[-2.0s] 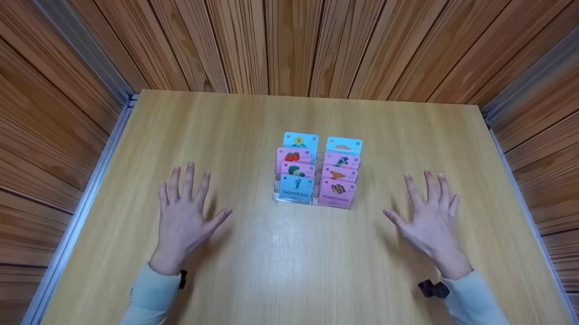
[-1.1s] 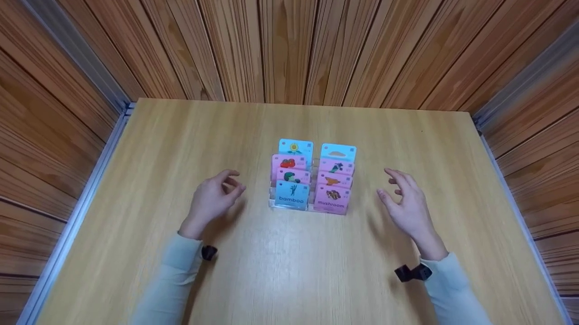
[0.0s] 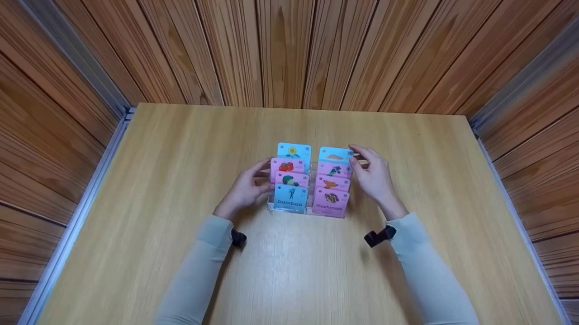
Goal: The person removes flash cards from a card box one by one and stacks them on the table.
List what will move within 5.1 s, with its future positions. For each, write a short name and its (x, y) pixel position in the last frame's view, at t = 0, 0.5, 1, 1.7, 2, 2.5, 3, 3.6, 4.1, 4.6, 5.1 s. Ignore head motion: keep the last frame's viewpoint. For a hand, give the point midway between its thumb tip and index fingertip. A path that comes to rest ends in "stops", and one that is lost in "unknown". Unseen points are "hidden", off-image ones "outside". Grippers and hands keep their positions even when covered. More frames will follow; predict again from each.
blue soil flash card: (336, 157) (334, 158) (335, 158) (351, 151) (363, 155) (375, 170) (375, 189) (370, 201) (370, 205) stops
right hand: (354, 152) (353, 153) (355, 154) (376, 144) (386, 148) (399, 163) (396, 181) (390, 191) stops

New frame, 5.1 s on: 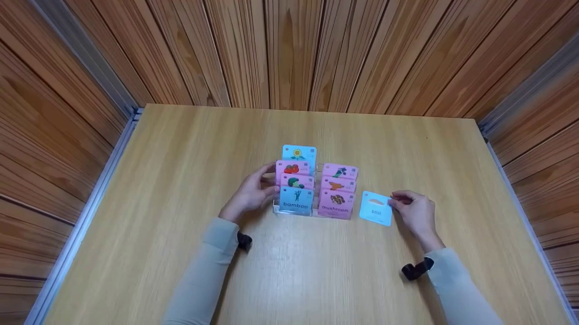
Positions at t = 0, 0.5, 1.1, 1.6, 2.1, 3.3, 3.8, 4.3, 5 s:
pink cucumber flash card: (340, 172) (340, 172) (340, 172) (340, 172) (339, 173) (341, 172) (349, 169) (365, 169) (379, 187)
right hand: (396, 198) (397, 189) (383, 179) (364, 173) (359, 172) (363, 172) (372, 169) (389, 168) (403, 182)

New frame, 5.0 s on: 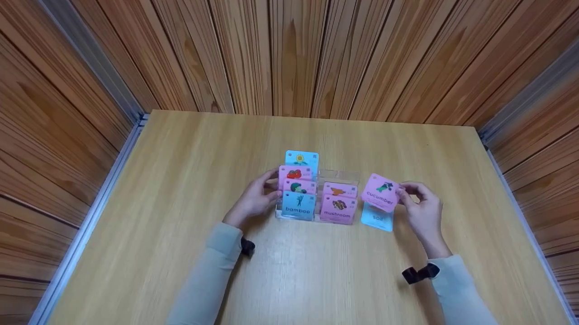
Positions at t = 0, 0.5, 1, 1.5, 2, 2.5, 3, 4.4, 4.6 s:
pink cucumber flash card: (381, 193) (381, 202) (380, 208) (377, 212) (377, 213) (376, 213) (376, 214) (371, 218) (371, 218)
right hand: (404, 188) (403, 194) (401, 200) (396, 202) (395, 206) (396, 207) (396, 205) (370, 193) (367, 191)

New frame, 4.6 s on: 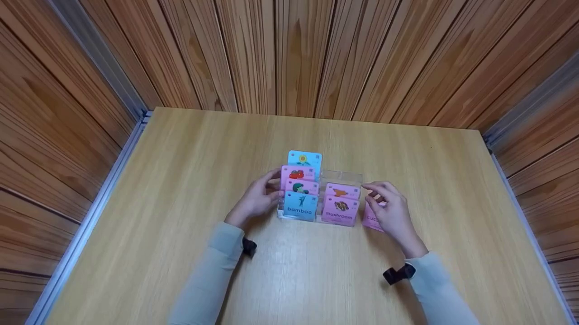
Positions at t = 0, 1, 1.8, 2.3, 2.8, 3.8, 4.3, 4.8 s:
pink carrot flash card: (343, 191) (343, 196) (350, 192) (364, 195) (377, 203) (381, 212) stops
right hand: (369, 193) (364, 200) (376, 195) (388, 194) (401, 199) (403, 206) stops

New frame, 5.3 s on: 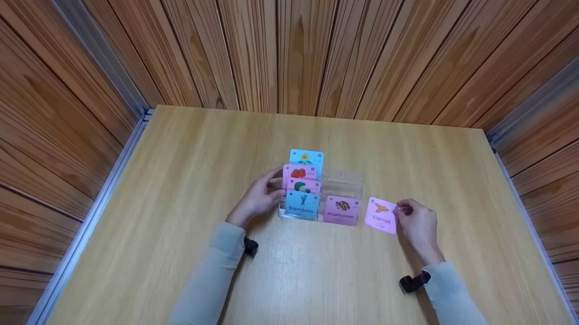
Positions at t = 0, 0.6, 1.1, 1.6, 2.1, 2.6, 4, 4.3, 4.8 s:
pink mushroom flash card: (341, 210) (341, 210) (341, 210) (341, 210) (341, 210) (342, 210) (359, 200) (374, 196) (387, 204)
right hand: (402, 208) (403, 208) (401, 205) (390, 203) (373, 205) (367, 208) (383, 200) (398, 197) (412, 200)

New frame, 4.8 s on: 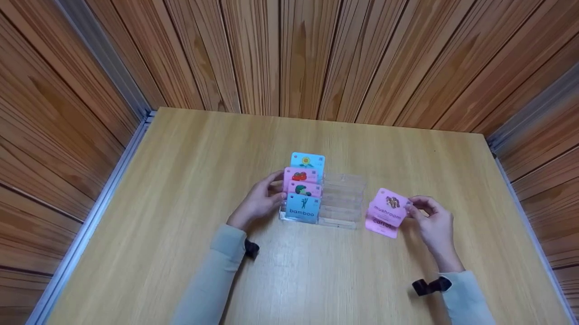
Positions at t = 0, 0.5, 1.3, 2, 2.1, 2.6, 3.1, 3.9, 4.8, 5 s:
pink mushroom flash card: (388, 208) (385, 216) (379, 217) (381, 218) stops
blue sunflower flash card: (308, 162) (308, 162) (308, 162) (308, 162) (308, 162) (308, 162) (308, 162) (309, 164) (326, 157) (338, 158)
right hand: (413, 205) (406, 210) (403, 216) (401, 212) (400, 210) (388, 188) (355, 171) (327, 165) (349, 159) (362, 158)

